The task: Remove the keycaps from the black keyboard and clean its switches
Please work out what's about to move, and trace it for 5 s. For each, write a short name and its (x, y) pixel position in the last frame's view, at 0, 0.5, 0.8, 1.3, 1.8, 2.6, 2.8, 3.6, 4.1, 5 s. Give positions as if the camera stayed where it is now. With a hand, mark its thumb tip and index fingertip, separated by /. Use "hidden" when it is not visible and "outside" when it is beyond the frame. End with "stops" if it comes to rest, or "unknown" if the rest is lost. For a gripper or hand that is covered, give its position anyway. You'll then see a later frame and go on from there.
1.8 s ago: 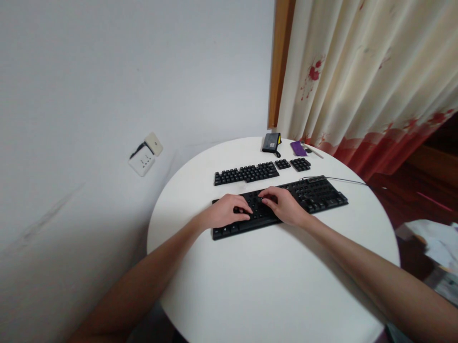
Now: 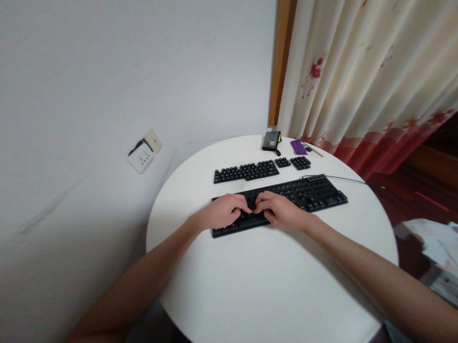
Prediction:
small black keycap: hidden hidden hidden hidden hidden (249, 180) (249, 180) (241, 189) (236, 186) (257, 198)
small black keycap: hidden hidden hidden hidden hidden (255, 177) (254, 178) (247, 181) (268, 187) (268, 193)
left hand: (239, 211)/(254, 216) (247, 217)/(252, 222) (245, 211)/(252, 219) (232, 190)/(243, 192) (226, 187)/(239, 188) (227, 187)/(236, 188) (227, 187)/(237, 189) (236, 190)/(244, 189) (238, 191)/(240, 187) (256, 200)/(260, 197)
right hand: (268, 212)/(256, 217) (268, 212)/(258, 220) (267, 211)/(258, 220) (267, 194)/(258, 194) (240, 184)/(245, 181) (256, 178)/(254, 176) (253, 180)/(252, 178) (247, 182)/(247, 181) (270, 189)/(270, 188) (270, 197)/(266, 193)

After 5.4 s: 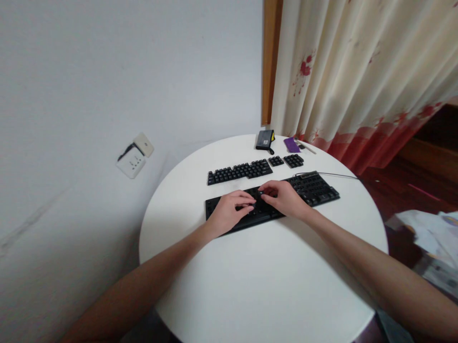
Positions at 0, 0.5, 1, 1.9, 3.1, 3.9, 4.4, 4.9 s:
black keyboard: (273, 203) (273, 203) (273, 203) (273, 203) (273, 203) (268, 203) (263, 207) (263, 207)
small black keycap: (253, 205) (256, 210) (258, 212) (257, 214) (255, 216) hidden hidden hidden
small black keycap: (260, 192) (260, 194) (260, 207) (260, 211) (262, 213) hidden hidden hidden
left hand: (252, 208)/(259, 205) (256, 211)/(258, 210) (257, 212)/(259, 212) (256, 214)/(257, 216) (245, 212)/(257, 216) (252, 224)/(259, 213) (244, 198)/(246, 199) (236, 194)/(240, 194)
right hand: (262, 196)/(259, 193) (263, 197)/(259, 195) (263, 208)/(259, 207) (264, 211)/(260, 214) (271, 208)/(260, 214) (280, 185)/(271, 187) (265, 183)/(256, 177) (253, 181)/(249, 180)

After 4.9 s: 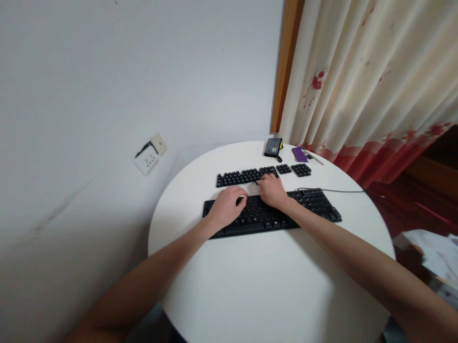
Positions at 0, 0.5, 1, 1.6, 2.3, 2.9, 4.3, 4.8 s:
small black keycap: (257, 182) (250, 186) (243, 191) (247, 194) (263, 214) (262, 215) (264, 219) (265, 219)
small black keycap: hidden (255, 186) (248, 187) (254, 193) (271, 203) (267, 213) (269, 216) (269, 216)
left hand: (246, 197)/(250, 198) (242, 196)/(246, 196) (239, 195)/(241, 191) (247, 197)/(249, 193) (263, 217)/(265, 214) (261, 218)/(263, 216) (249, 216)/(265, 219) (252, 218)/(265, 220)
right hand: (261, 186)/(257, 185) (254, 187)/(251, 186) (246, 191)/(244, 189) (252, 196)/(248, 193) (274, 205)/(268, 203) (270, 216)/(265, 215) (270, 217)/(272, 222) (270, 216)/(272, 221)

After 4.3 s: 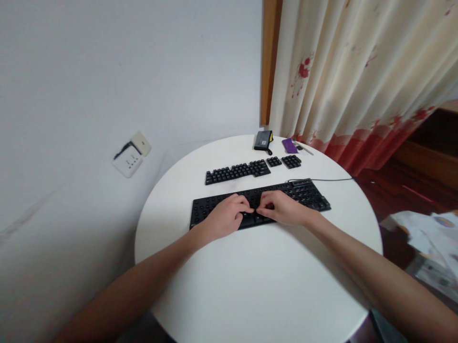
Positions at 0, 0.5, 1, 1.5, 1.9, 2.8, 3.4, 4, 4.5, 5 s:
long black keycap: (263, 172) (263, 172) (263, 172) (263, 172) (263, 172) (263, 172) (263, 172) (254, 179) (244, 183) (241, 184)
left hand: (238, 212)/(255, 214) (241, 214)/(255, 214) (247, 218)/(255, 215) (251, 215)/(251, 219) (252, 217)/(260, 217) (255, 217)/(260, 218) (250, 210)/(257, 208) (239, 197)/(246, 197) (234, 193)/(240, 191) (234, 191)/(239, 191)
right hand: (259, 212)/(261, 217) (259, 211)/(261, 215) (259, 212)/(258, 213) (260, 210)/(256, 214) (261, 209)/(258, 213) (259, 210)/(257, 211) (262, 180)/(262, 174) (247, 185)/(252, 180) (243, 186)/(243, 178) (244, 186)/(243, 183)

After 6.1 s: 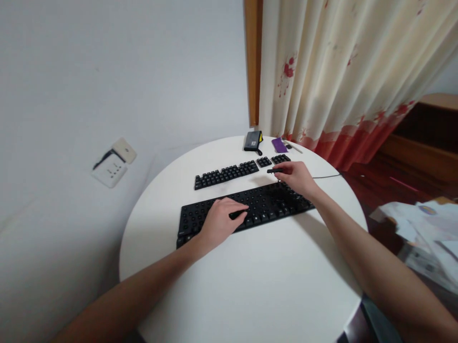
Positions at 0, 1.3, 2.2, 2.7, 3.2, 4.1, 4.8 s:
long black keycap: (273, 171) (258, 186) (259, 187) (259, 190) (257, 193) (261, 202) (263, 209)
left hand: (245, 213)/(250, 210) (255, 215)/(257, 214) stops
right hand: (275, 175)/(272, 170) (263, 185)/(261, 185) (264, 186)/(263, 186) (264, 190)/(263, 188) (263, 195)/(262, 192) (266, 201)/(264, 199) (274, 210)/(267, 210)

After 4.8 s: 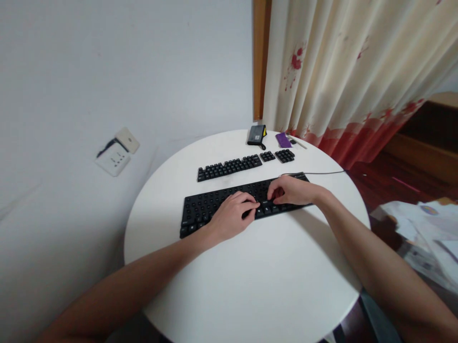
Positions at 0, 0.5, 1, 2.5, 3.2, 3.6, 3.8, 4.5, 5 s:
small black keycap: hidden hidden hidden hidden hidden hidden hidden (290, 161) (298, 168)
left hand: (255, 210)/(263, 208) (255, 210)/(262, 208) (255, 210)/(261, 208) (260, 218)/(265, 204) (256, 211)/(260, 204) (255, 210)/(259, 209) (251, 205)/(257, 204) (281, 163)/(281, 162) (286, 161)/(284, 161)
right hand: (277, 203)/(269, 203) (276, 201)/(270, 203) (276, 203)/(268, 203) (287, 193)/(276, 203) (281, 177)/(271, 179) (295, 160)/(292, 155) (301, 155)/(294, 152) (293, 163)/(289, 162) (299, 168)/(296, 169)

